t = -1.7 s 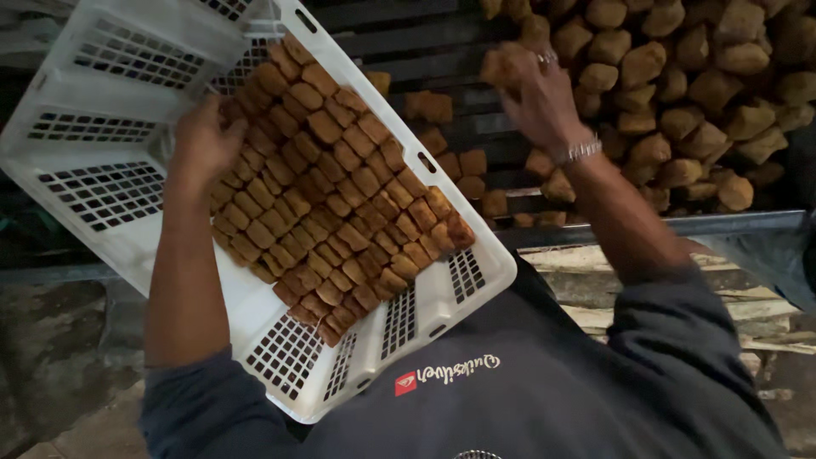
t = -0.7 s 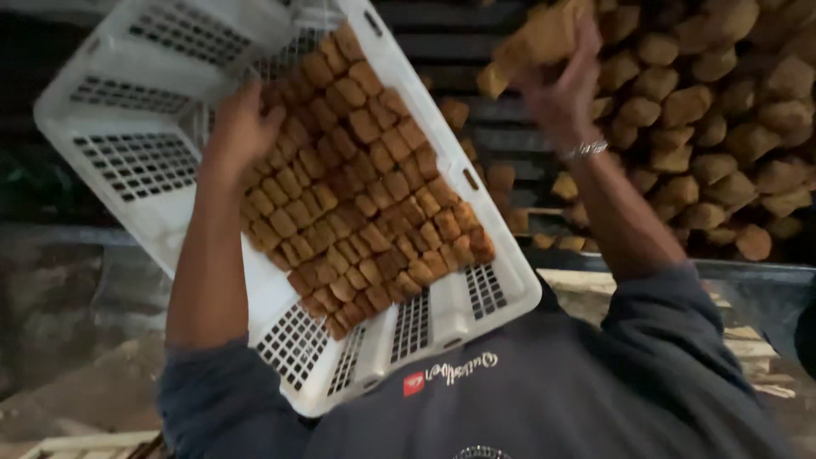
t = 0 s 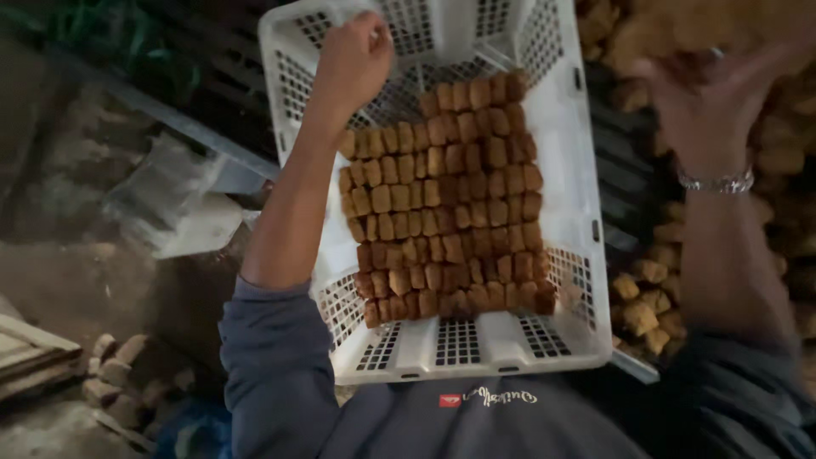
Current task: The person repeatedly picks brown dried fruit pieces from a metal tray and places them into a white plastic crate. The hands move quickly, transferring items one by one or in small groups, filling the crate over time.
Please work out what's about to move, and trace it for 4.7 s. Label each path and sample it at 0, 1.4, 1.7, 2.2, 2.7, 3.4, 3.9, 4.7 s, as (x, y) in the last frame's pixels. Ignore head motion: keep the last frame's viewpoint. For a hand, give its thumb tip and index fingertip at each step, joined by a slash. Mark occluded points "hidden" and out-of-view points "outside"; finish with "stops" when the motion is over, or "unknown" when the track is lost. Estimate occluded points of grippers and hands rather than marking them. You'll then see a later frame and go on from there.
white plastic crate: (436, 191) (424, 156) (410, 158) (409, 159) (423, 151) (417, 150) (411, 146) (439, 173)
handful of brown pieces: hidden hidden hidden (667, 165) (668, 229) (655, 179) (603, 166) (694, 71)
left hand: (383, 39)/(387, 33) (343, 136)/(293, 91) (320, 147)/(294, 114) (329, 136)/(319, 97) (348, 136)/(337, 95) (339, 139)/(327, 95) (339, 136)/(324, 96) (328, 132)/(300, 98)

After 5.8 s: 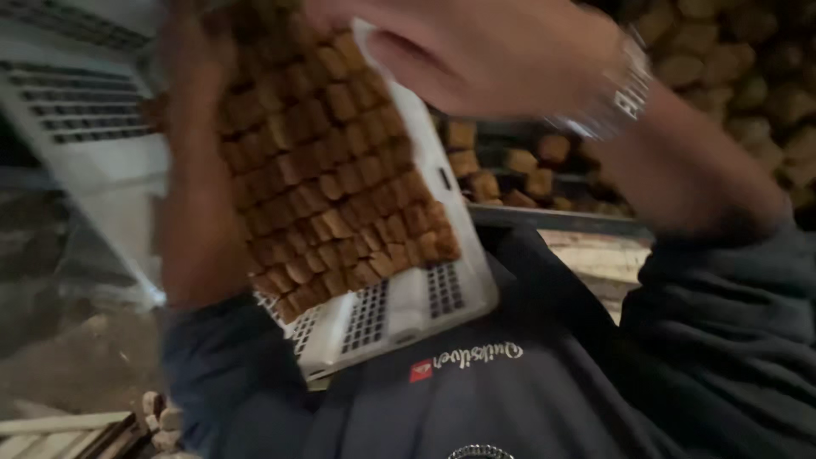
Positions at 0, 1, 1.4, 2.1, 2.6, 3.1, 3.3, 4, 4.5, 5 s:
white plastic crate: (249, 159) (247, 149) (248, 149) (250, 158) (246, 153) (246, 146) (239, 146) (265, 149) (264, 186) (264, 186)
handful of brown pieces: hidden (532, 163) (543, 120) (530, 72) (458, 128) (418, 120) (408, 110) outside outside outside
left hand: (207, 30)/outside (208, 31)/(189, 5) (211, 38)/(185, 1) (215, 39)/(197, 12) (217, 38)/(192, 10) (215, 41)/(198, 14) (217, 40)/(205, 23) (217, 44)/(183, 15) (134, 49)/(134, 23) outside
right hand: (456, 68)/(442, 59) (533, 178)/(536, 166) (539, 145)/(540, 121) (516, 100)/(518, 87) (466, 160)/(458, 126) (434, 141)/(413, 127) (422, 146)/(405, 109) (392, 34)/outside outside outside

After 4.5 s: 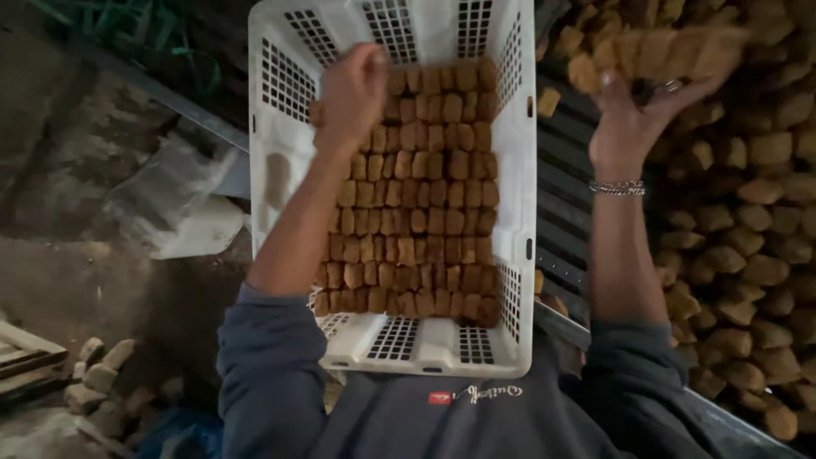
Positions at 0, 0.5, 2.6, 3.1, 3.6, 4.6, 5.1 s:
white plastic crate: (393, 179) (393, 179) hidden (365, 154) (371, 156) hidden hidden
handful of brown pieces: (653, 56) (340, 18) hidden hidden hidden hidden hidden
single brown piece: hidden hidden hidden hidden hidden (686, 243) outside
left hand: (395, 52)/(398, 39) (303, 23)/outside unknown
right hand: (613, 78)/(710, 58) (348, 15)/(348, 1) (622, 305)/(629, 287) (615, 248)/(677, 232) (603, 282)/(600, 273) (703, 236)/(704, 230) outside

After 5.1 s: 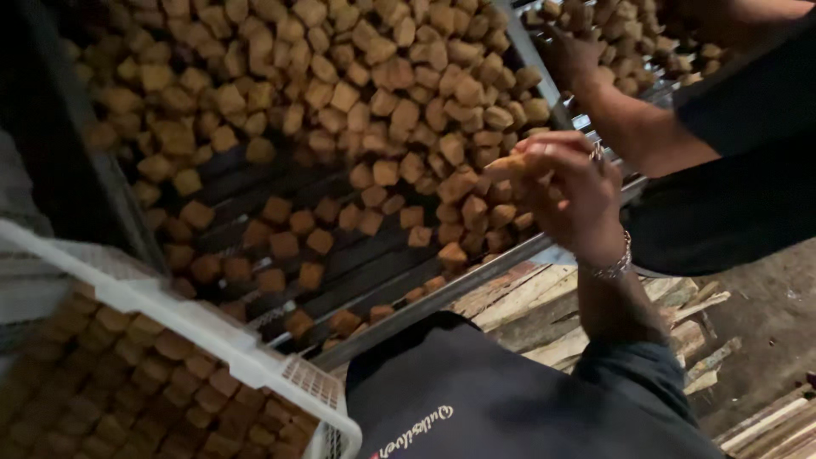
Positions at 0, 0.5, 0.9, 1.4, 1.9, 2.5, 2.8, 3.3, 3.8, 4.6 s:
white plastic crate: hidden (137, 382) (154, 403) (147, 411) (156, 414) (153, 419) (144, 416) (174, 394) (196, 418) (183, 447)
handful of brown pieces: hidden hidden hidden (377, 197) (342, 207) (310, 240) (261, 246) (267, 156) (208, 445) (304, 438)
right hand: (504, 194)/(520, 167) (538, 21)/outside (415, 121)/(412, 119) (383, 209)/(377, 190) (349, 219)/(340, 185) (321, 261)/(305, 245) (281, 264)/(265, 247) (277, 183)/(259, 148) (263, 423)/(220, 439) (314, 415)/(315, 407)

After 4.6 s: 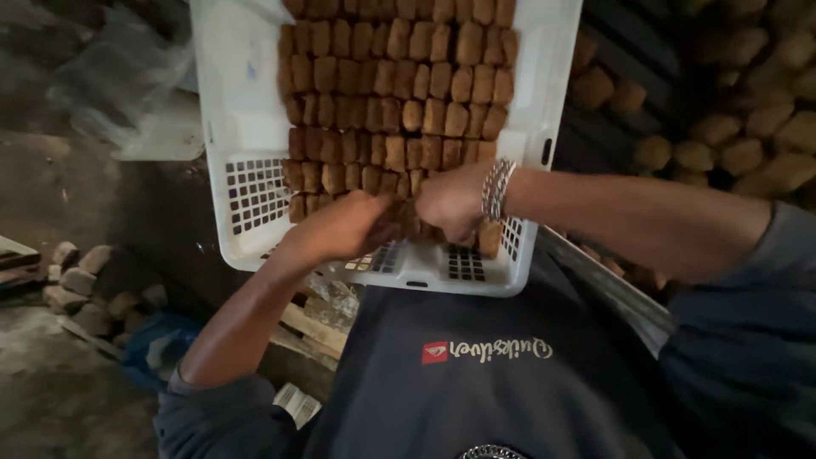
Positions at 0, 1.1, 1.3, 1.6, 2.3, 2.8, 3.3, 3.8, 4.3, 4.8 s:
white plastic crate: (383, 115) (392, 61) (386, 62) (388, 53) (373, 43) (384, 41) (377, 43) (365, 40) (399, 93) (394, 106)
handful of brown pieces: (440, 229) (443, 224) (446, 221) (449, 225) (452, 224) (455, 221) (453, 223) (444, 219) (436, 221) (426, 215)
handful of brown pieces: hidden hidden (604, 128) (670, 128) (701, 67) (661, 40) outside (562, 35) (572, 29) (473, 104)
left hand: (399, 228)/(396, 219) (411, 208)/(410, 194) (414, 207)/(408, 194) (414, 209)/(410, 194) (416, 206)/(407, 192) (422, 203)/(416, 187) (421, 206)/(411, 189) (399, 211)/(398, 187) (385, 215)/(376, 194) (419, 276)/(389, 236)
right hand: (464, 229)/(468, 225) (536, 225)/(522, 202) (602, 145)/(610, 123) (640, 134)/(647, 133) (668, 93)/(707, 61) (660, 57)/(673, 46) (581, 24)/outside (541, 71)/(563, 30) (547, 60)/(545, 38) unknown

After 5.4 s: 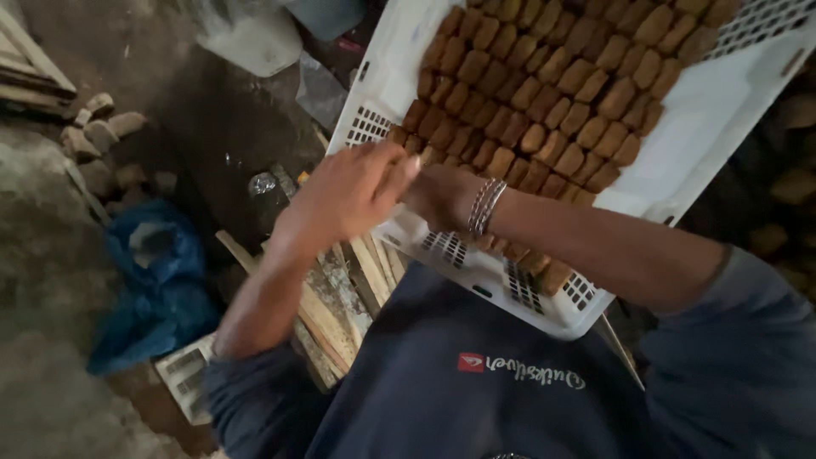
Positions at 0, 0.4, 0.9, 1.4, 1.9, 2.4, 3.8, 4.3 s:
white plastic crate: (548, 128) (548, 128) (551, 68) (509, 45) (503, 25) (527, 39) (518, 107) (511, 87)
handful of brown pieces: (525, 259) (525, 259) (582, 247) (535, 222) (529, 208) (548, 224) (545, 292) (532, 286)
handful of brown pieces: (427, 204) (430, 192) (452, 201) (428, 175) (423, 168) (434, 176) (420, 219) (411, 214)
handful of brown pieces: hidden hidden hidden hidden hidden hidden (775, 269) (726, 322)
left hand: (428, 173)/(417, 182) (427, 172)/(437, 155) (415, 80)/(400, 23) (399, 37)/(370, 19) (381, 28)/(360, 29) (395, 33)/(380, 45) (431, 37)/outside outside
right hand: (398, 191)/(421, 208) (446, 220)/(449, 210) outside outside (743, 153)/(754, 123) (775, 78)/outside (774, 278)/(782, 267) (719, 327)/(743, 323)

